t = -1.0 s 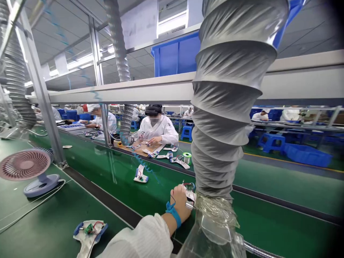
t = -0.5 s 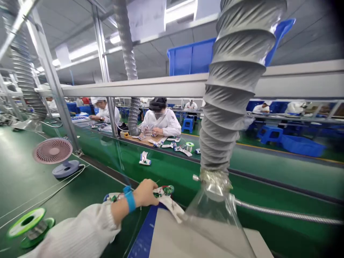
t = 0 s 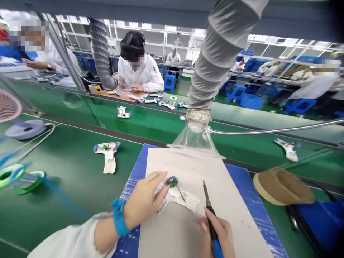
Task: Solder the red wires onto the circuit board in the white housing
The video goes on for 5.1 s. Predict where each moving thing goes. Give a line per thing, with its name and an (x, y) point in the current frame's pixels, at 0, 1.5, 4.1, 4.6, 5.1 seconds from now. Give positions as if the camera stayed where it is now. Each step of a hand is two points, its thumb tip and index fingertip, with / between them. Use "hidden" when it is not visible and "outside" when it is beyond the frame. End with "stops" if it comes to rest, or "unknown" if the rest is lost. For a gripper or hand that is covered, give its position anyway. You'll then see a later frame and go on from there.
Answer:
blue and black soldering iron: (211, 219) (216, 226) hidden (201, 222) (195, 225)
thin solder wire: hidden (181, 208) (167, 183) (166, 163) (175, 174)
left hand: (168, 185)/(170, 173) (178, 204)/(177, 214) (170, 183)/(170, 186) (164, 172)/(167, 164) (177, 180)/(177, 186)
right hand: (205, 223)/(205, 212) (207, 227)/(210, 222) unknown

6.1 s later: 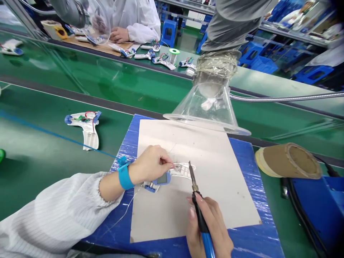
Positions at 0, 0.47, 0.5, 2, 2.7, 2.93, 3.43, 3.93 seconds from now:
right hand: (192, 208)/(197, 198) (191, 210)/(190, 201) (191, 209)/(190, 201) (193, 208)/(191, 199) (190, 206)/(190, 197) stops

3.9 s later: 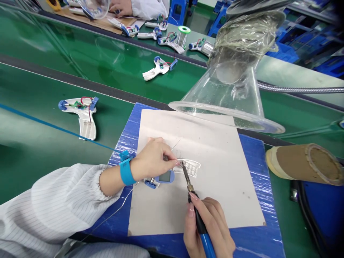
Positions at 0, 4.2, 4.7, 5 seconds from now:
white plastic housing with circuit board: (159, 68) (177, 166) (181, 164) (182, 167)
blue and black soldering iron: (197, 212) (209, 193) (204, 192) (206, 201)
thin solder wire: (174, 146) hidden (172, 190) (179, 197)
left hand: (178, 163)/(178, 166) (164, 201)/(161, 174) (172, 182)/(169, 182) (176, 198)/(179, 195)
right hand: (192, 205)/(193, 198) (192, 195)/(194, 178) (197, 184)/(198, 169) (189, 198)/(198, 181)

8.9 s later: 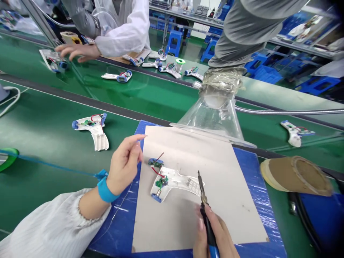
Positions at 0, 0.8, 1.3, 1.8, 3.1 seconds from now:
white plastic housing with circuit board: (172, 181) (178, 182) (178, 184) stops
blue and black soldering iron: (206, 216) (199, 216) (226, 221) (206, 226) (206, 226)
thin solder wire: (141, 142) (183, 167) (180, 167) (179, 164) (180, 164)
left hand: (141, 148)/(149, 142) (182, 175)/(181, 183) (183, 179)/(183, 185) (182, 179)/(183, 185) (184, 178)/(183, 182)
right hand: (199, 216)/(204, 203) (197, 210)/(196, 188) (212, 218)/(221, 204) (207, 227)/(202, 216) (204, 220)/(204, 210)

